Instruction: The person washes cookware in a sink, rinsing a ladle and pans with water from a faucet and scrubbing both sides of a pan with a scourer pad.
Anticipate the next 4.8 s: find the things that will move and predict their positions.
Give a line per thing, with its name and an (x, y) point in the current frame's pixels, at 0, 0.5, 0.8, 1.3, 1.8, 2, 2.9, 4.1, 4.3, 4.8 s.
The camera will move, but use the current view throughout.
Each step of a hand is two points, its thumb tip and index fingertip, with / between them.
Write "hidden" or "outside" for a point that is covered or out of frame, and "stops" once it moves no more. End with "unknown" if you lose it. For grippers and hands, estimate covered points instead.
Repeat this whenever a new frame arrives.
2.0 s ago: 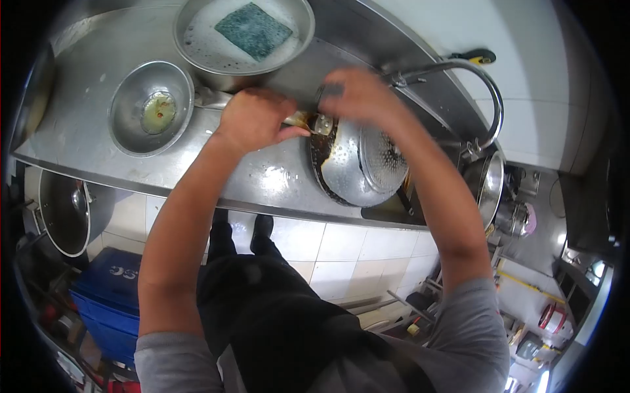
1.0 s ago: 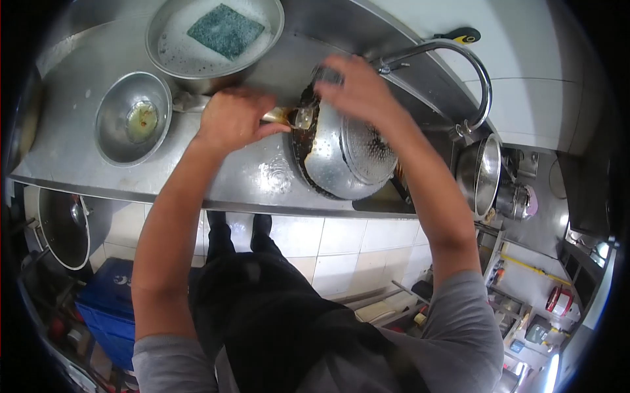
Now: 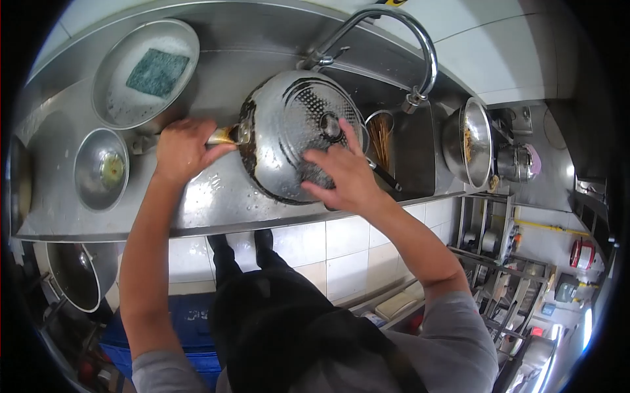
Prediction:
steel frying pan with long handle: (303, 136) (305, 136) (306, 136) (304, 141) (299, 141) (295, 139) (309, 137) (301, 140) (305, 148) (322, 169)
steel wool scourer: (317, 172) (343, 86) (358, 87) (268, 89) (249, 87) (235, 122) (363, 155) (356, 104) (364, 109) (375, 164)
left hand: (232, 151)/(208, 135) (235, 149)/(210, 134) (234, 149)/(209, 135) (234, 149)/(210, 136) (232, 150)/(207, 137) (230, 150)/(207, 137) (236, 148)/(212, 136) (231, 138)/(221, 129) (246, 105)/(250, 117) (261, 129)/(253, 153)
right hand: (302, 180)/(301, 153) (329, 93)/(336, 85) (332, 82)/(341, 79) (275, 100)/(288, 77) (248, 102)/(256, 87) (236, 136)/(236, 121) (369, 150)/(364, 148) (356, 101)/(346, 102) (362, 103)/(352, 103) (375, 149)/(396, 117)

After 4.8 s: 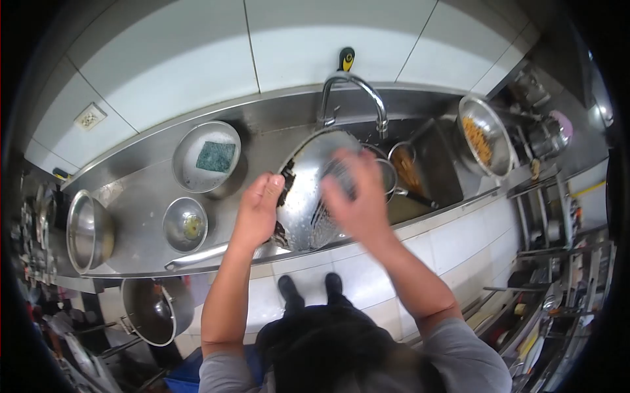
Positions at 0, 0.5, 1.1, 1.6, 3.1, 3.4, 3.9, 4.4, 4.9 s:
steel frying pan with long handle: (317, 190) (329, 202) (333, 207) (321, 205) (342, 176) (355, 170) (325, 202) (319, 200) (322, 211)
steel wool scourer: (340, 177) (345, 132) (368, 163) (353, 148) (305, 227) (320, 231) (386, 197) (282, 205) (278, 207)
left hand: (277, 175)/(280, 190) (287, 191)/(285, 206) (287, 220)/(281, 234) (274, 224)/(282, 224) (312, 174)/(316, 186) (331, 178)/(329, 188) (331, 251)/(319, 242) (296, 246)/(285, 252) (283, 247)/(269, 247)
right hand: (334, 169)/(345, 147) (326, 148)/(336, 134) (365, 144)/(357, 148) (349, 139)/(340, 143) (308, 216)/(311, 187) (320, 230)/(324, 210) (377, 195)/(392, 185) (290, 208)/(284, 197) (284, 206)/(275, 196)

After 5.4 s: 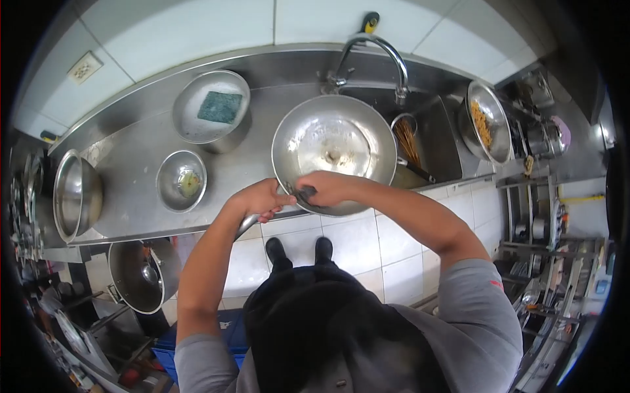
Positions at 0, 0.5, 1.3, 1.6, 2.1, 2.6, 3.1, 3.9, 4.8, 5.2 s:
steel frying pan with long handle: (335, 155) (328, 147) (336, 143) (326, 143) (326, 145) (327, 144) (322, 155) stops
steel wool scourer: (306, 192) (290, 180) (332, 174) (347, 161) (328, 184) (320, 186) (348, 145) (318, 165) (326, 163) (322, 160)
left hand: (296, 202)/(282, 203) (300, 208)/(293, 204) (308, 200)/(305, 191) (306, 205)/(302, 195) (304, 205)/(297, 189) (305, 205)/(296, 190) (306, 210)/(304, 208) stops
right hand: (303, 197)/(291, 187) (293, 184)/(290, 176) (330, 183)/(334, 171) (326, 184)/(326, 172) (331, 190)/(325, 178) (327, 195)/(324, 178) (346, 160)/(342, 143) (320, 163)/(315, 151) (327, 175)/(327, 148) (327, 174)/(320, 158)

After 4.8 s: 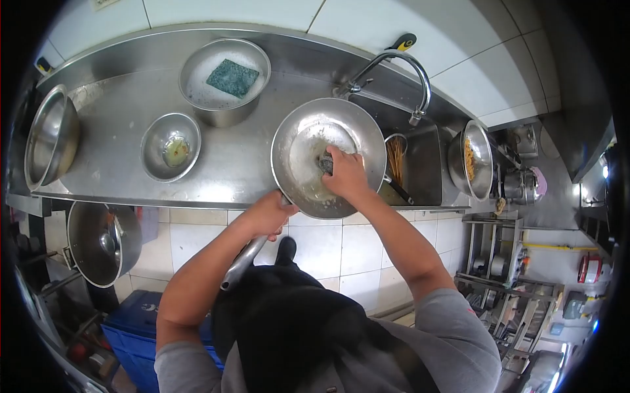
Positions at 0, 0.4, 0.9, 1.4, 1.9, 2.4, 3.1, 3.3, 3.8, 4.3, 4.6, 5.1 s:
steel wool scourer: (326, 163) (323, 159) (326, 159) (341, 162) (323, 171) (324, 168) (326, 162) (326, 164) (330, 167) (351, 162) (332, 171) (326, 165)
left hand: (299, 209)/(294, 203) (298, 208)/(293, 201) (299, 209)/(294, 202) (301, 212)/(296, 202) (297, 212)/(292, 202) (296, 213)/(293, 201) (306, 213)/(297, 200) (306, 213)/(299, 201) (306, 215)/(299, 201) (308, 213)/(298, 203) (307, 216)/(299, 205) (312, 216)/(305, 204)
right hand: (325, 175)/(330, 149) (325, 174)/(320, 157) (328, 178)/(324, 164) (337, 175)/(343, 152) (327, 181)/(322, 163) (326, 177)/(325, 161) (326, 171)/(325, 158) (328, 178)/(326, 166) (330, 179)/(328, 165) (347, 161)/(345, 157) (332, 178)/(329, 164) (322, 174)/(324, 156)

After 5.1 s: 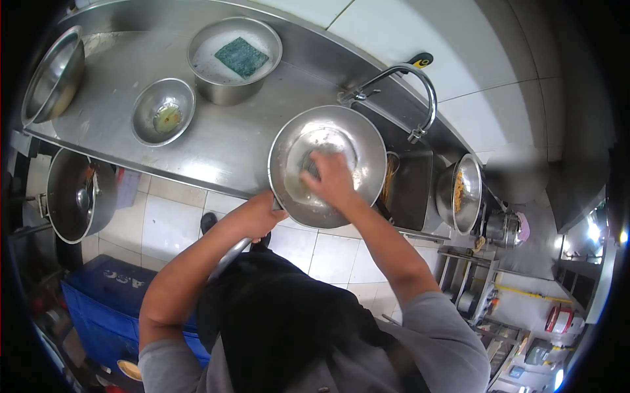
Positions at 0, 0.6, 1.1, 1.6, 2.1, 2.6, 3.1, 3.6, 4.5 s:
steel frying pan with long handle: (327, 166) (330, 164) (339, 151) (334, 136) (336, 134) (333, 134) (339, 146) (335, 151) (334, 151)
steel wool scourer: (314, 165) (288, 152) (334, 126) (299, 163) (300, 115) (292, 133) (331, 133) (335, 115) (345, 118)
left hand: (289, 214)/(284, 199) (289, 211)/(285, 197) (305, 194)/(299, 196) (288, 160)/(276, 135) (289, 156)/(283, 123) (285, 158)/(278, 125) (295, 144)/(294, 123) (287, 153)/(286, 134) (284, 147)/(288, 127)
right hand: (308, 173)/(315, 155) (301, 148)/(309, 132) (332, 133)/(347, 116) (306, 166)/(302, 144) (305, 122)/(307, 110) (300, 137)/(294, 123) (327, 144)/(335, 123) (327, 125)/(329, 112) (329, 125)/(345, 113)

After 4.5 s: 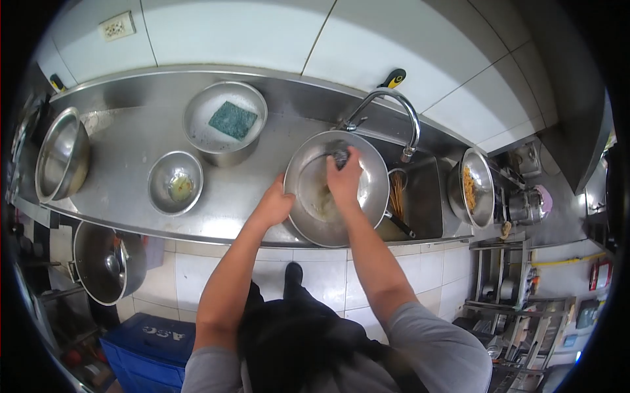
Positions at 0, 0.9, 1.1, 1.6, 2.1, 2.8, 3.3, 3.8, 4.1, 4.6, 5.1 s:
steel frying pan with long handle: (336, 189) (329, 184) (327, 182) (323, 176) (328, 185) (333, 194) (330, 193) (328, 186) (327, 185) (319, 188) (321, 187)
steel wool scourer: (340, 154) (323, 151) (317, 154) (304, 208) (317, 229) (310, 144) (296, 164) (300, 149) (354, 157) (279, 194) (281, 193)
left hand: (290, 196)/(290, 175) (287, 196)/(291, 188) (283, 196)/(287, 190) (280, 164)/(276, 168) (282, 163)/(275, 166) (283, 193)/(283, 166) (277, 184)/(281, 162) (277, 185)/(283, 159) (277, 184)/(277, 159) (272, 212)/(270, 184) (274, 209)/(271, 181)
right hand: (326, 165)/(338, 150) (316, 171)/(317, 151) (314, 170)/(316, 147) (311, 220)/(294, 205) (317, 231)/(303, 225) (309, 154)/(313, 131) (298, 179)/(298, 159) (302, 163)/(299, 155) (347, 168)/(352, 158) (286, 199)/(278, 188) (277, 193)/(276, 185)

